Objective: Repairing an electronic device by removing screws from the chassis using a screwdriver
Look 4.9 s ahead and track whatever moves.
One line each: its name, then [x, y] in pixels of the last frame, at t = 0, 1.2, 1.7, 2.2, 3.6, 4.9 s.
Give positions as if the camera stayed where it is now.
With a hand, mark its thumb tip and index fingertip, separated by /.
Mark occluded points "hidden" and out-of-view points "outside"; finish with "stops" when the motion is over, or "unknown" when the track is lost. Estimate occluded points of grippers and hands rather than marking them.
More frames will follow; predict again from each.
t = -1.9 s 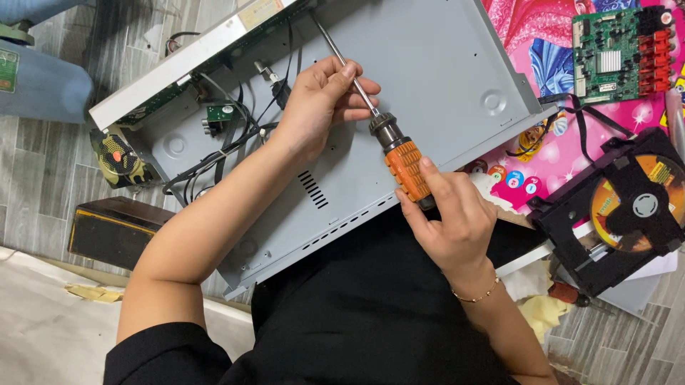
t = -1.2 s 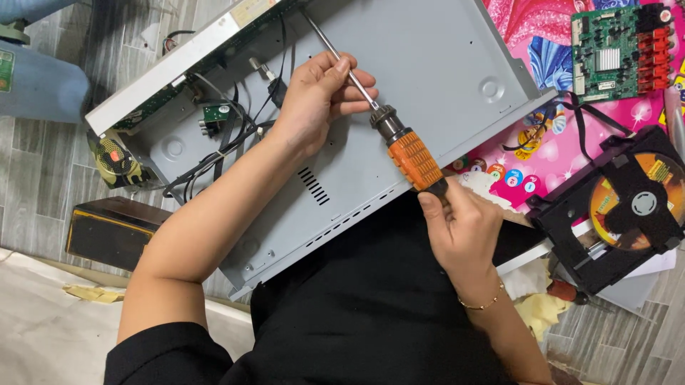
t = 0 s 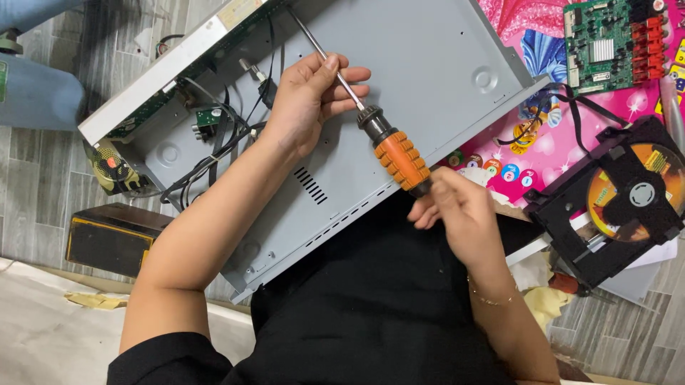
orange-handled screwdriver: [371, 119] [379, 114] [392, 101] [386, 109] [387, 105] [389, 104]
left hand: [332, 59]/[344, 64] outside [277, 5]/[256, 14] [278, 2]/[261, 2] outside outside
right hand: [433, 184]/[418, 190] [424, 164]/[410, 156] [436, 161]/[435, 114] [444, 138]/[411, 122] [420, 152]/[429, 124] [421, 163]/[421, 130]

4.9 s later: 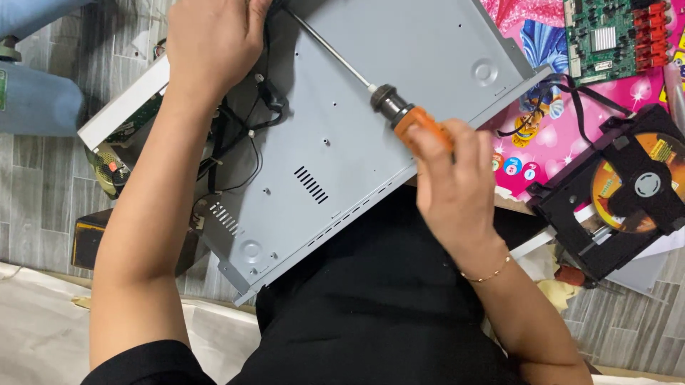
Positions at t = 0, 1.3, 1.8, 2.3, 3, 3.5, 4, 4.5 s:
orange-handled screwdriver: [384, 99] [374, 108] [363, 116] [371, 113] [364, 118] stops
left hand: outside [329, 84]/[329, 91] [336, 67]/[340, 80] [339, 68]/[352, 70] [342, 76]/[352, 84] [346, 79]/[359, 90] [356, 87]/[366, 93] [359, 88]/[364, 97]
right hand: [419, 158]/[418, 125] [401, 165]/[389, 170] [402, 196]/[434, 163] [411, 187]/[433, 169] [400, 195]/[426, 187] [412, 186]/[428, 164] [408, 182]/[421, 183] [411, 187]/[425, 168]

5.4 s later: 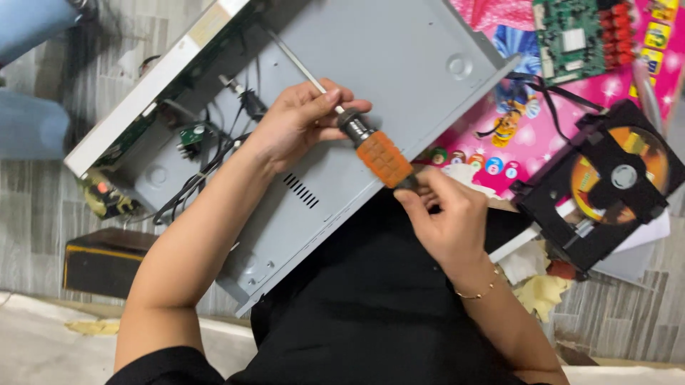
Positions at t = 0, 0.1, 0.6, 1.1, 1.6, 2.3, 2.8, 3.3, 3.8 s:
right hand: [396, 189]/[412, 179] [397, 182]/[408, 185] [391, 181]/[416, 160] [399, 178]/[408, 164] [397, 180]/[416, 182] [396, 185]/[419, 176] [398, 183]/[415, 158] [398, 182]/[413, 164] [394, 186]/[412, 184]

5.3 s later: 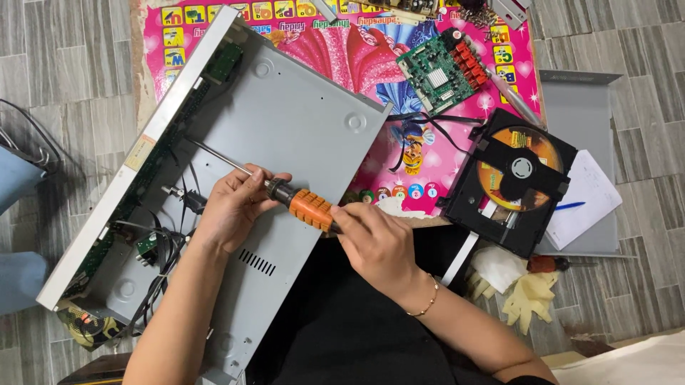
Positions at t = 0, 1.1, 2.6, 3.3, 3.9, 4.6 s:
orange-handled screwdriver: [277, 189] [283, 187] [291, 191] [316, 189] [295, 185] [296, 189]
left hand: [256, 168]/[267, 174] [258, 168]/[269, 173] [270, 173]/[286, 177] [210, 148]/[209, 143] [257, 202]/[264, 181] [313, 235]/[314, 225]
right hand: [332, 229]/[333, 206] [331, 227]/[340, 213] [324, 238]/[327, 205] [363, 232]/[367, 197] [337, 235]/[341, 192] [337, 247]/[334, 230]

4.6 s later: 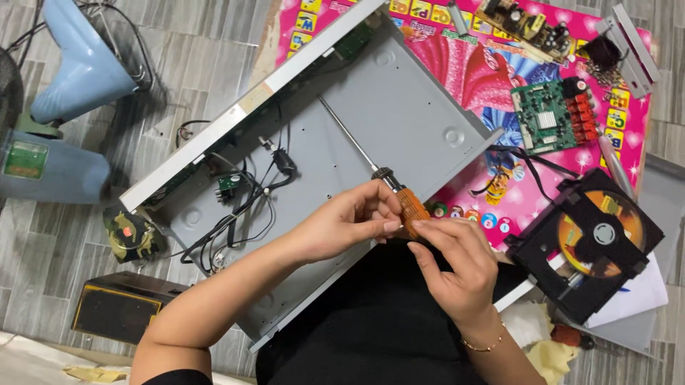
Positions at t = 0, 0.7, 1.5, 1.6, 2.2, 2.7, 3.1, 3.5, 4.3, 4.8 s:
orange-handled screwdriver: [383, 178] [383, 178] [383, 178] [383, 178] [383, 178] [378, 175] [385, 168] [443, 166] [337, 167] [340, 167]
gray metal player chassis: [310, 173] [310, 173] [310, 173] [310, 173] [310, 173] [310, 173] [314, 169] [324, 143] stops
small screw: [401, 227] [410, 249] hidden hidden hidden hidden hidden hidden hidden hidden
left hand: [393, 225]/[395, 216] [405, 245]/[408, 233] [339, 213]/[351, 210] [343, 224]/[351, 219] [364, 259]/[369, 251] [264, 136]/[258, 99] [246, 113]/[238, 85] [252, 94]/[237, 67] [313, 173]/[296, 139] [303, 169]/[301, 155]
right hand: [410, 244]/[415, 227] [414, 246]/[416, 243] [641, 86]/[652, 88] [671, 88]/[680, 89] [474, 237]/[497, 215] [376, 220]/[398, 176] [392, 201]/[408, 172] [444, 211]/[476, 180] [347, 198]/[357, 167] [351, 198]/[363, 167]

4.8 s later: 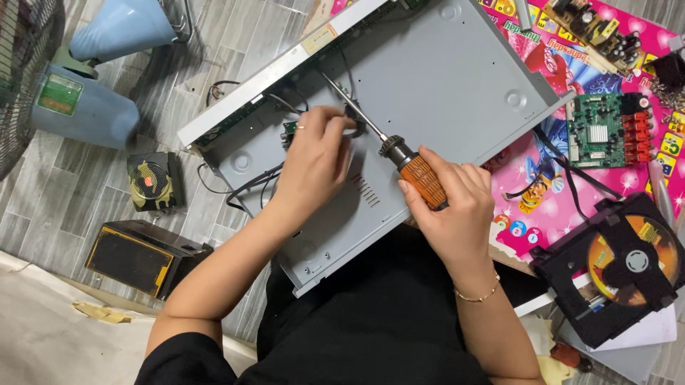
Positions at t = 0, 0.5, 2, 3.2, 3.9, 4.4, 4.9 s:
left hand: [352, 144]/[354, 130] [367, 119]/[383, 122] [366, 119]/[374, 123] [361, 121]/[371, 121] [369, 120]/[375, 130] [368, 120]/[374, 128] [372, 124]/[381, 129]
right hand: [401, 181]/[421, 150] [400, 179]/[419, 151] [410, 203]/[445, 169] [418, 210]/[437, 209] [406, 215]/[430, 202] [417, 210]/[423, 213] [426, 203]/[430, 200]

